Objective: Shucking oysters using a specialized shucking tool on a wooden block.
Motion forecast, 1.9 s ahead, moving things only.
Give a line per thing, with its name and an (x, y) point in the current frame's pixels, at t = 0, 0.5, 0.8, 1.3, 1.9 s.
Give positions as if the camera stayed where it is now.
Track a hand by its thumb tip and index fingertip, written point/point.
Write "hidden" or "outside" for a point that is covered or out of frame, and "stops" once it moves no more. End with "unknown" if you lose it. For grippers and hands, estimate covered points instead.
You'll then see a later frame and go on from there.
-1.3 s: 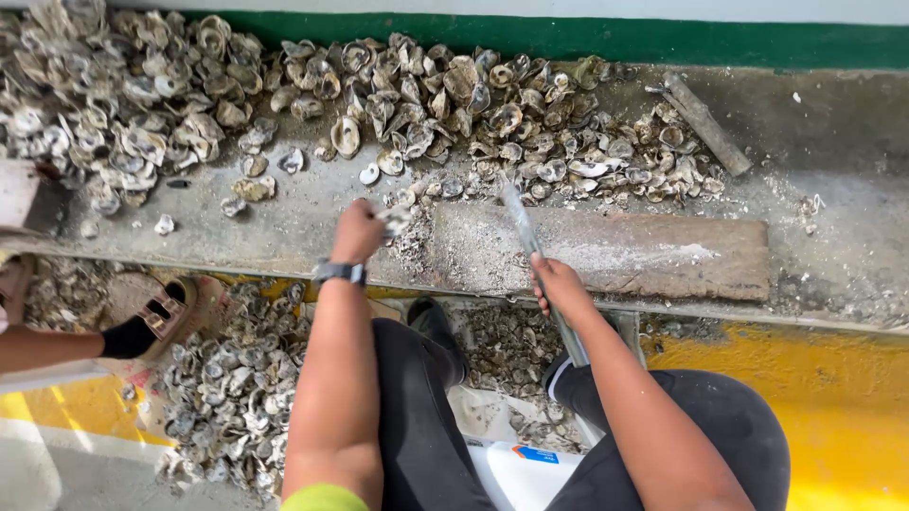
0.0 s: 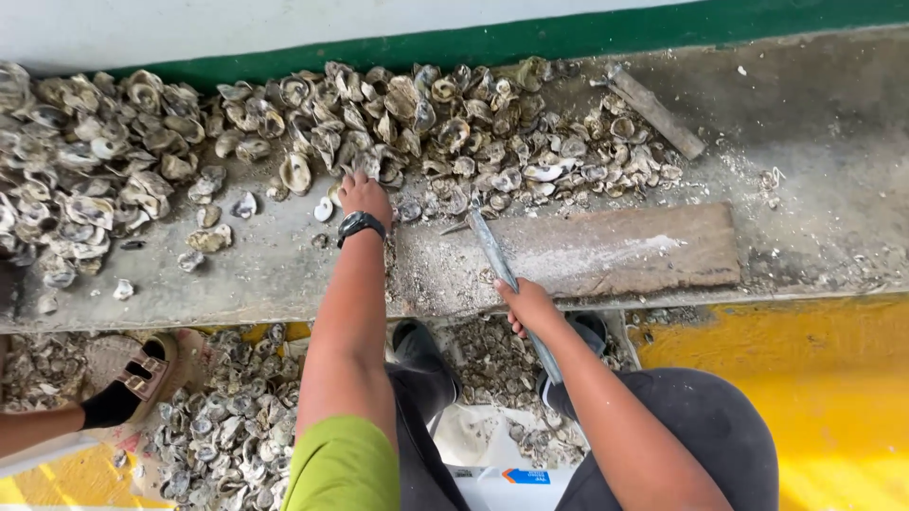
long flat metal shucking bar: (511, 291) (508, 287) (516, 283) (500, 282) (484, 285)
pale oyster shell: hidden (389, 229) (403, 245) (413, 243) (411, 245)
left hand: (376, 194)/(372, 190) (394, 237)/(387, 223) (414, 250)/(398, 227) (410, 248)/(409, 234) (415, 249)/(403, 240)

